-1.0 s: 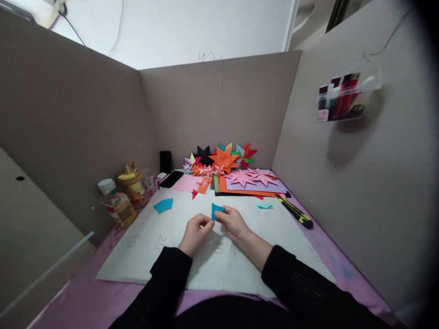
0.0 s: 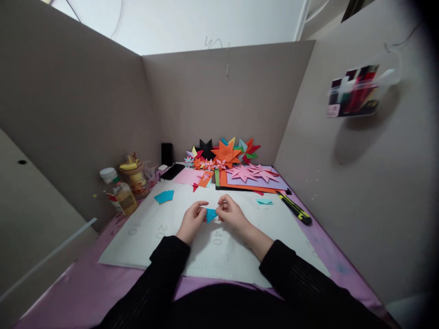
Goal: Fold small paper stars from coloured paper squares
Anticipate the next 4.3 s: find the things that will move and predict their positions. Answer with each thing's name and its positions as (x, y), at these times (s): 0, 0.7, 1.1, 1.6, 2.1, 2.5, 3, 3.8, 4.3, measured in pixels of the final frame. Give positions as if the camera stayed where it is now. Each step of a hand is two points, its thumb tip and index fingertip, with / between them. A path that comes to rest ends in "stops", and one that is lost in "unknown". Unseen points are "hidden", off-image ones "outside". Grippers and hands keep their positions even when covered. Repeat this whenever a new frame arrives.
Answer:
blue folded paper star piece: (211, 215) (211, 210) (214, 204) (213, 204) (217, 204) (214, 207) (216, 207) (215, 214) (217, 217)
left hand: (208, 209)/(209, 205) (210, 211)/(204, 209) (211, 213)/(210, 210) (211, 211)/(206, 214) (209, 210)/(204, 206) (214, 214)/(212, 221) (214, 214)/(211, 221) (213, 213)/(212, 218) (209, 210)/(210, 216)
right hand: (218, 211)/(219, 205) (217, 213)/(213, 212) (216, 209)/(216, 208) (215, 207)/(219, 208) (220, 203)/(228, 201) (216, 210)/(219, 206) (220, 205)/(224, 198) (217, 211)/(217, 201) (220, 213)/(218, 204)

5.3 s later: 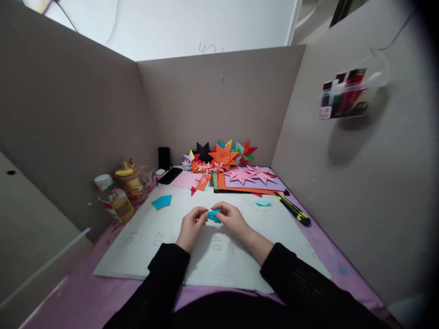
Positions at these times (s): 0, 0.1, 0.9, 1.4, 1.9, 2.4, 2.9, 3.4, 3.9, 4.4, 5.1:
left hand: (207, 214)/(209, 212) (209, 216)/(209, 213) (206, 214)/(206, 211) (211, 217)/(211, 213) (209, 215)/(210, 215) (210, 215)/(211, 217) (210, 215)/(212, 215) (213, 219)/(213, 221) (208, 213)/(209, 217) (212, 216)/(212, 220) (215, 223)/(213, 228)
right hand: (216, 214)/(213, 210) (216, 213)/(214, 211) (214, 215)/(214, 213) (214, 213)/(214, 214) (214, 214)/(213, 215) (215, 215)/(212, 216) (216, 215)/(216, 218) (216, 218)/(215, 220) (214, 214)/(215, 210) (215, 213)/(217, 210) (219, 208)/(223, 204)

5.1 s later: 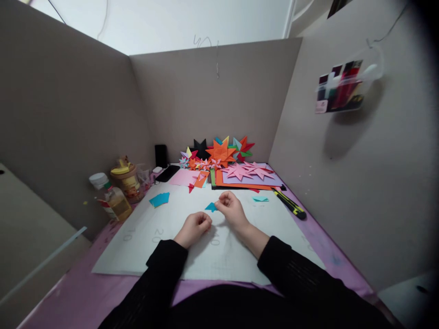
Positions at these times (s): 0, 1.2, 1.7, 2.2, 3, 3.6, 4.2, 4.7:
blue folded paper star piece: (211, 207) (200, 210) (208, 216) (207, 215) (201, 193) (182, 183) stops
left hand: (212, 219)/(211, 224) (201, 208)/(201, 213) (205, 214)/(203, 207) (206, 213)/(206, 219) (188, 212)/(190, 218) (192, 222)/(196, 224) (191, 226)/(195, 226) (188, 223)/(192, 223)
right hand: (217, 205)/(221, 201) (210, 219)/(211, 211) (213, 211)/(214, 207) (211, 213)/(215, 206) (203, 190)/(205, 187) (184, 182)/(181, 182) (162, 203)/(164, 195) (164, 201)/(164, 197)

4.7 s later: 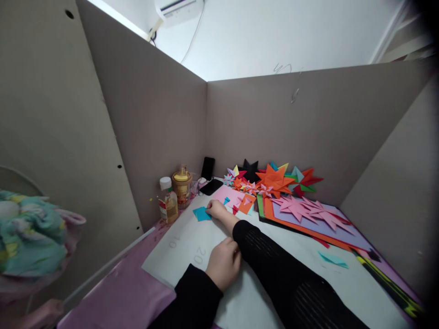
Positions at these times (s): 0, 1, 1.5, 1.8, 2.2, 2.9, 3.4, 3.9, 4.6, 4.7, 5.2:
blue paper square: (203, 214) (248, 234) (244, 240) (244, 242) (244, 229) (251, 238) (256, 236) stops
left hand: (238, 254)/(243, 256) (245, 230)/(244, 230) (238, 229)/(245, 224) (239, 233)/(245, 232) (237, 227)/(238, 224) (249, 235)/(248, 234) (254, 238)/(251, 234) (257, 240)/(250, 239) (257, 239)/(246, 239) stops
right hand: (207, 214)/(208, 210) (256, 237)/(254, 226) (255, 236)/(251, 224) (253, 233)/(251, 227) (257, 232)/(254, 225) (259, 243)/(257, 241) (260, 238)/(262, 240) (262, 236)/(264, 239) (261, 237)/(265, 232) (260, 237)/(265, 233) (260, 237)/(261, 234)

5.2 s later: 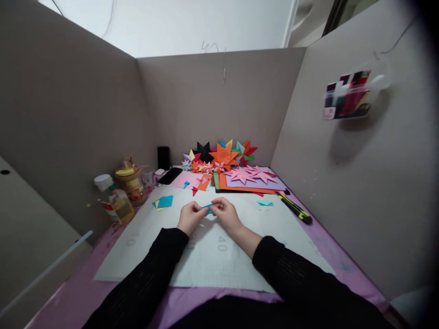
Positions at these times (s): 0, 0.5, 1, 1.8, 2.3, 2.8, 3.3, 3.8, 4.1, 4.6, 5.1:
right hand: (211, 207)/(213, 204) (210, 207)/(211, 210) (210, 206)/(211, 210) (214, 205)/(214, 208) (214, 205)/(214, 208) (214, 205)/(215, 207) (214, 205)/(215, 208) (214, 207)/(215, 210) (212, 209)/(212, 212) stops

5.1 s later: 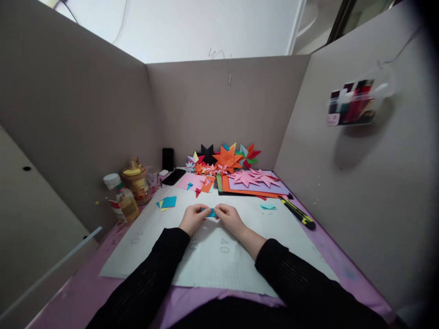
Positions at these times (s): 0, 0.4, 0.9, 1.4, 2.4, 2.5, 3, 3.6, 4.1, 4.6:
left hand: (211, 210)/(211, 212) (211, 211)/(210, 210) (210, 212)/(213, 214) (209, 209)/(210, 211) (211, 214)/(210, 207) (209, 215)/(208, 209) (211, 215)/(210, 208) (209, 217)/(205, 207) stops
right hand: (215, 210)/(215, 216) (216, 209)/(216, 215) (214, 209)/(214, 210) (212, 209)/(215, 213) (213, 210)/(214, 213) (218, 204)/(219, 206) (210, 213)/(211, 213) (226, 197)/(226, 201) (213, 209)/(215, 212) (214, 207)/(217, 210)

